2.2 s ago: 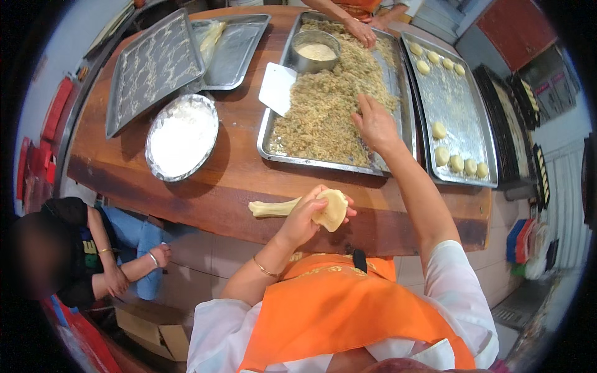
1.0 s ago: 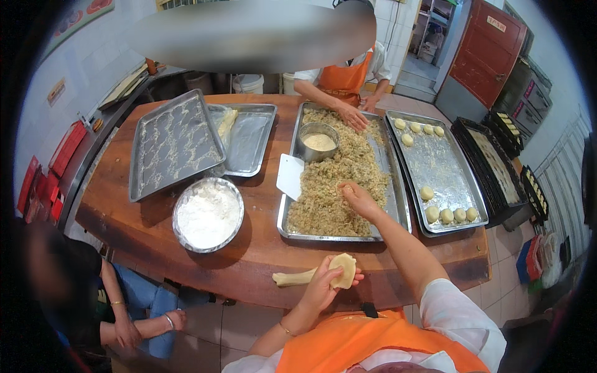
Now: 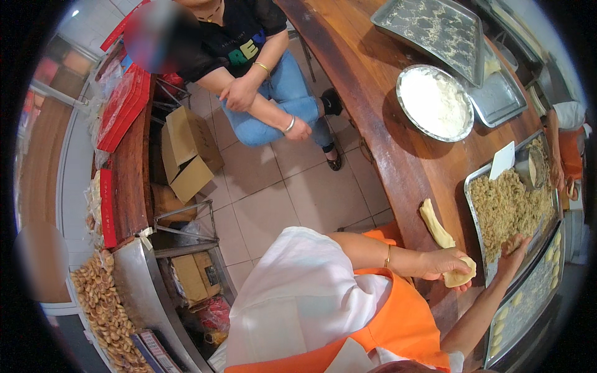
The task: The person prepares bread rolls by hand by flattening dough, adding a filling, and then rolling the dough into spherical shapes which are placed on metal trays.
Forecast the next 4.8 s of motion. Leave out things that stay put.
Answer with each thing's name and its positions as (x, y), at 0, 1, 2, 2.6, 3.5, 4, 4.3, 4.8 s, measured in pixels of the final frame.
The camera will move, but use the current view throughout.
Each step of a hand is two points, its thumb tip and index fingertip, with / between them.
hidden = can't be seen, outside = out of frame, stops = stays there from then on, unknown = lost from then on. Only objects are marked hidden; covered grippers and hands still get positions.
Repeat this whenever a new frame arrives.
pale yellow dough round: (460, 272) (479, 251) (504, 229) (503, 229) (515, 229) (508, 225) stops
handful of crumbly filling: (511, 245) (514, 250) hidden (505, 231) (508, 227) stops
left hand: (469, 269)/(471, 274) (488, 247)/(488, 253) (509, 229)/(510, 234) (504, 215)/(509, 221) (525, 214)/(525, 228) (509, 212)/(512, 220) (507, 210)/(509, 219) (505, 208)/(509, 214)
right hand: (529, 237)/(519, 237) (529, 250)/(526, 242) (508, 242)/(513, 233) (506, 237)/(513, 230) (512, 237)/(517, 230) (525, 224)/(531, 212) (518, 222)/(523, 206) (530, 234)/(532, 225)

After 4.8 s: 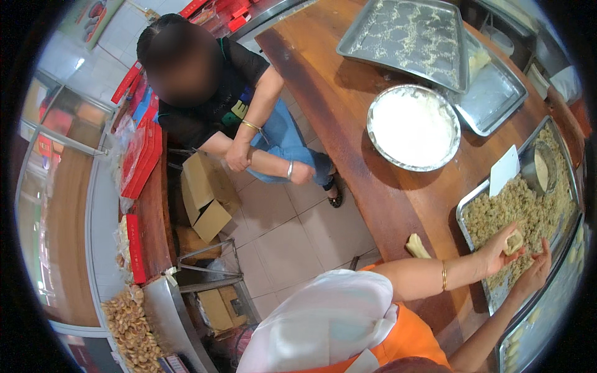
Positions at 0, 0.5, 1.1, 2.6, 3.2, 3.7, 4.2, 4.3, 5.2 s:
pale yellow dough round: (513, 242) (512, 247) (509, 269) hidden (522, 305) (520, 290) (501, 297) (498, 300) (499, 306)
left hand: (513, 225)/(519, 230) (513, 223)/(515, 235) (516, 255)/(514, 264) (523, 276)/(521, 286) (514, 218)/(521, 237) (520, 276)/(525, 283) (506, 275)/(504, 288) (505, 283)/(505, 292) (508, 300)/(504, 300)
right hand: (543, 249)/(547, 237) (511, 248)/(522, 227) (506, 268)/(519, 245) (530, 281)/(543, 260) (540, 301)/(542, 287) (533, 280)/(539, 262) (518, 295)/(526, 262) (510, 291)/(510, 269) (520, 305)/(506, 279)

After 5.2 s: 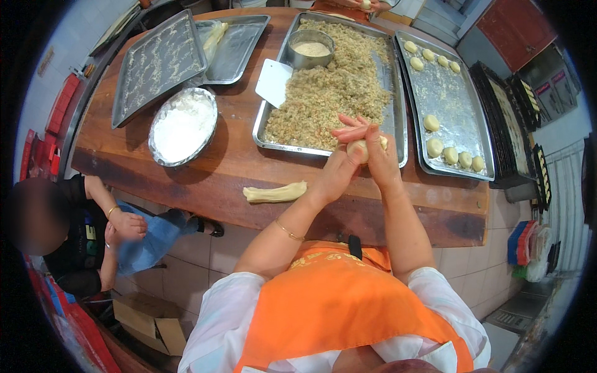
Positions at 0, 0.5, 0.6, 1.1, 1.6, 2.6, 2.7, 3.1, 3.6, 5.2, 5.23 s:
pale yellow dough round: (361, 150) (360, 152) (361, 155) (355, 155) (348, 153) (354, 167) (356, 172) (355, 200) (351, 205) (378, 184) (387, 178)
small dough scrap: hidden hidden hidden hidden hidden hidden hidden (386, 187) (376, 200) stops
left hand: (358, 138)/(366, 143) (353, 143)/(366, 145) (359, 148)/(370, 149) (353, 143)/(366, 143) (333, 137)/(353, 139) (348, 143)/(367, 152) (358, 153)/(372, 157) (358, 207)/(364, 187) (378, 185)/(382, 169) (355, 167)/(371, 169) (358, 171)/(370, 169)
right hand: (372, 126)/(340, 131) (388, 122)/(344, 130) (380, 126)/(339, 137) (362, 133)/(350, 137) (369, 145)/(373, 144) (371, 168)/(374, 161) (372, 172)/(375, 164) (377, 192)/(378, 187) (398, 209)/(400, 202) (370, 196)/(376, 167) (379, 190)/(387, 161)

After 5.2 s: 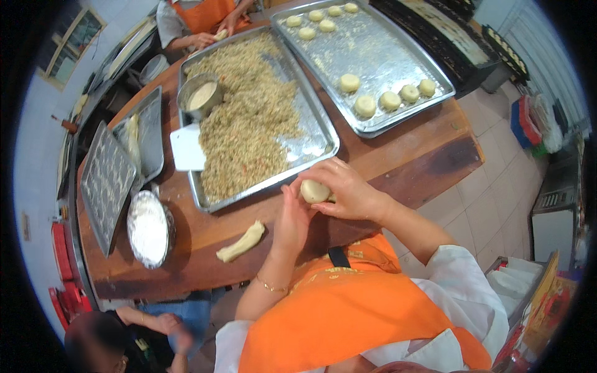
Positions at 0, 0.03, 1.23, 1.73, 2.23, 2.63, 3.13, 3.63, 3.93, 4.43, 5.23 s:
pale yellow dough round: (315, 190) (318, 182) (373, 78) stops
long dough strip: (242, 242) (242, 242) (255, 234) (248, 239) (243, 245) (240, 242) (240, 242) (240, 242) (247, 234) (245, 234) (238, 245)
pale yellow dough round: hidden hidden hidden hidden hidden (276, 223) (280, 227) (289, 229) (284, 234) stops
left hand: (287, 185)/(308, 174) (292, 188)/(307, 175) (255, 240)/(240, 219) (250, 248)/(241, 240) (258, 235)/(257, 233) (260, 233)/(251, 212) (270, 232)/(274, 222) (284, 230)/(283, 220) (253, 240)/(246, 227) (249, 240)/(245, 231) (258, 227)/(253, 204)
right hand: (318, 204)/(303, 177) (323, 193)/(310, 164) (338, 137)/(336, 132) (259, 237)/(248, 226) (263, 238)/(269, 234) (279, 227)/(272, 220) (309, 232)/(291, 228) (309, 223)/(302, 220) (288, 224)/(281, 221) (250, 238)/(243, 230) (286, 230)/(282, 224)

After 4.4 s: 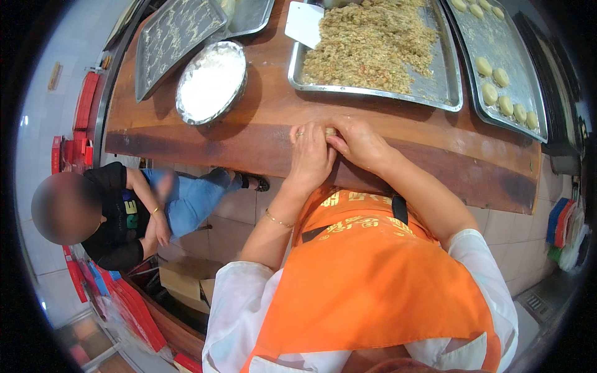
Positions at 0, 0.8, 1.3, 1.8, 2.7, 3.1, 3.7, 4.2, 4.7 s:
long dough strip: (323, 133) (312, 140) stops
pale yellow dough round: (369, 152) (366, 152) (371, 166) (369, 160) (375, 164) (373, 154) (396, 146) (406, 145) (411, 143)
left hand: (323, 141)/(326, 129) (346, 132)/(355, 106) (392, 139)/(401, 112) (402, 134)/(411, 107) (403, 142)/(411, 121) (369, 148)/(374, 130) (391, 137)/(397, 127) (400, 134)/(408, 122) (405, 126)/(417, 124)
right hand: (329, 139)/(326, 127) (371, 150)/(371, 142) (425, 148)/(417, 136) (431, 149)/(426, 134) (442, 165)/(438, 152) (428, 106)/(426, 96) (389, 55)/(384, 42) (399, 25)/(398, 23) (404, 22)/(410, 39)

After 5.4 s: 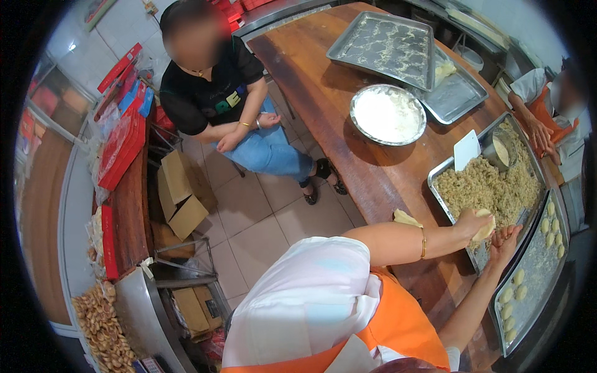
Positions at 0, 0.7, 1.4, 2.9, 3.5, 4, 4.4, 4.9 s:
pale yellow dough round: (483, 227) (481, 222) (491, 210) (479, 218) (476, 217) (480, 220) (480, 221) (487, 226)
handful of crumbly filling: (504, 234) (485, 218) hidden (480, 218) (475, 219) (479, 221) (482, 223) hidden
left hand: (492, 217)/(491, 218) (487, 202)/(491, 209) (494, 192)/(503, 207) (479, 197)/(483, 207) (477, 201)/(481, 210) (486, 200)/(489, 212) (482, 204)/(490, 216) (487, 215)/(492, 223)
right hand: (522, 226)/(511, 230) (488, 224)/(497, 209) (490, 219)/(499, 211) (478, 215)/(493, 198) (477, 217)/(488, 201) (482, 219)/(489, 198) (472, 224)/(486, 202) (492, 217)/(497, 202)

